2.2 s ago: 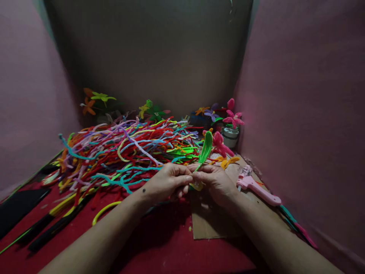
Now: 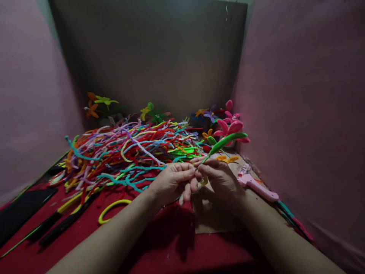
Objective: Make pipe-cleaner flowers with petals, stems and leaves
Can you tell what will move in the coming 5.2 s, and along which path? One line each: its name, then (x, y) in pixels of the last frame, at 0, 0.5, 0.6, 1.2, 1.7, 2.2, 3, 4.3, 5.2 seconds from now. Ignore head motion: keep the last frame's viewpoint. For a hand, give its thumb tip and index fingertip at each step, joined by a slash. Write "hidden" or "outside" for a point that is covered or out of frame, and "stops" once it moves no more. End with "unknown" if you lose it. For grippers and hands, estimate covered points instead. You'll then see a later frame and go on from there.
pink pipe-cleaner flower with green leaf: (224, 139) (225, 145) (220, 141) (222, 140) (218, 136) (203, 155) (202, 159) (204, 155) (204, 153)
scissors with yellow and orange handles: (117, 212) (117, 212) (117, 212) (117, 212) (117, 212) (117, 212) (117, 212) hidden (176, 208)
left hand: (197, 170)/(199, 178) (196, 175)/(195, 178) (197, 175)/(194, 180) (194, 168)/(196, 176) (191, 167)/(192, 170) (189, 177)/(189, 177) (45, 219)/(48, 214) unknown
right hand: (199, 167)/(195, 167) (193, 186)/(189, 173) (194, 172)/(193, 174) (198, 166)/(193, 165) (198, 165)/(193, 167) (193, 173)/(192, 180) (194, 175)/(191, 179) (194, 172)/(193, 177) (197, 169)/(195, 176)

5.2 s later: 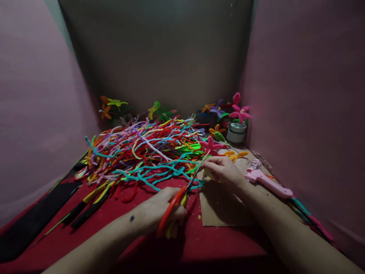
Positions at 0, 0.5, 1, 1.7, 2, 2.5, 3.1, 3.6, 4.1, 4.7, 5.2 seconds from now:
pink pipe-cleaner flower with green leaf: (209, 148) (208, 149) (207, 149) (204, 153) (206, 152) (205, 152) (206, 156) (207, 156) (213, 148) (210, 141) (206, 136)
yellow tape roll: (211, 174) (209, 175) (208, 175) (210, 175) (212, 175) (215, 175) (220, 175) (220, 189) (221, 200) stops
scissors with yellow and orange handles: (181, 199) (184, 197) (183, 196) (133, 193) stops
left hand: (187, 215)/(183, 223) (193, 210)/(190, 211) (194, 205)/(186, 206) (185, 176)/(186, 170) (201, 166)/(201, 168) (202, 169)/(199, 174) (199, 168)/(195, 171) (189, 176)/(187, 181) (191, 168)/(189, 173) (191, 171)/(195, 171) (185, 158)/(183, 155)
right hand: (203, 164)/(201, 171) (203, 165)/(201, 171) (203, 166)/(201, 171) (205, 165)/(198, 168) (205, 167)/(199, 171) (207, 167)/(198, 156) (216, 173)/(206, 157) (212, 196)/(202, 189) (205, 167)/(202, 168) (195, 160)/(196, 168) (194, 159)/(195, 162)

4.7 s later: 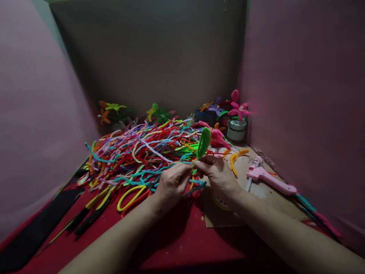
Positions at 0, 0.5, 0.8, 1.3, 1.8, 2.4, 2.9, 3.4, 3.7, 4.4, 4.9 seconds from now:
pink pipe-cleaner flower with green leaf: (210, 142) (205, 137) (186, 147) (193, 145) (202, 138) (202, 144) (193, 157) (197, 150) (198, 143) (192, 154) (192, 161)
left hand: (192, 173)/(196, 172) (184, 160)/(183, 157) (185, 161)/(183, 155) (187, 175)/(196, 168) (185, 167)/(182, 145) (180, 157)/(174, 167) (190, 190)/(191, 194) (183, 181)/(190, 176) (184, 178)/(190, 168) (164, 148)/(166, 141) (188, 176)/(193, 141)
right hand: (195, 161)/(197, 170) (194, 160)/(195, 163) (186, 177)/(190, 181) (193, 171)/(195, 176) (200, 163)/(200, 165) (205, 162)/(204, 169) (201, 169)/(197, 172) (202, 164)/(200, 170) (204, 161)/(202, 165) (204, 163)/(196, 158) (200, 168)/(192, 169)

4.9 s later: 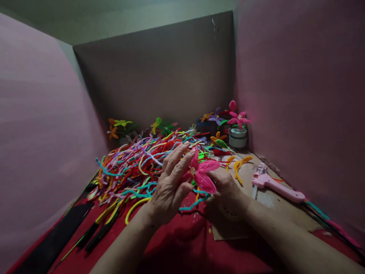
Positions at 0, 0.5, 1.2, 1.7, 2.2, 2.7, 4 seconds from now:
pink pipe-cleaner flower with green leaf: (195, 171) (196, 168) (212, 143) (207, 144) (199, 136) (216, 128) (213, 136)
left hand: (192, 185)/(195, 153) (202, 186)/(192, 149) (186, 166)/(186, 166) (210, 185)/(211, 184) (205, 176)/(203, 182) (223, 153)/(217, 156) (207, 157)/(204, 158)
right hand: (204, 177)/(196, 178) (202, 181)/(200, 182) (208, 164)/(208, 168) (205, 167)/(206, 171) (208, 164)/(210, 174) (209, 171)/(213, 185) (201, 182)/(207, 192)

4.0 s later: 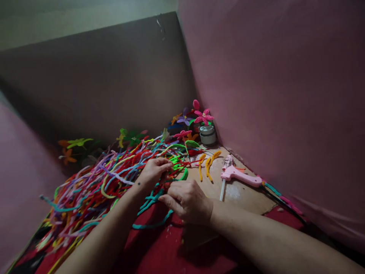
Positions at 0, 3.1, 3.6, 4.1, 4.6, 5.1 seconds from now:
left hand: (175, 165)/(172, 167) (170, 194)/(171, 195) (171, 191)/(174, 193) (171, 195)/(170, 195) (166, 196)/(169, 196) (165, 195)/(168, 198)

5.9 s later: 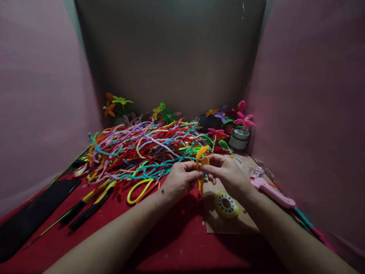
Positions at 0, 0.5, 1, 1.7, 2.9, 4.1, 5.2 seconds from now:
orange pipe-cleaner petal: (201, 154) (212, 160) (213, 165) (228, 163) (205, 168) (195, 158) (191, 154)
orange pipe-cleaner petal: (204, 166) (217, 174) (214, 175) (209, 186) (209, 196) stops
pink hot glue gun: (269, 191) (269, 191) (269, 191) (269, 191) (269, 191) (267, 185) (229, 153)
left hand: (208, 173)/(208, 175) (200, 172)/(202, 172) (206, 178)/(208, 176) (209, 178)/(209, 178) (204, 170)/(201, 170) (196, 162)/(196, 166) (194, 159)/(191, 159)
right hand: (203, 166)/(203, 163) (222, 162)/(223, 159) (217, 162)/(215, 164) (226, 160)/(221, 152) (272, 169)/(266, 166) (272, 192)/(268, 182) (233, 152)/(222, 148)

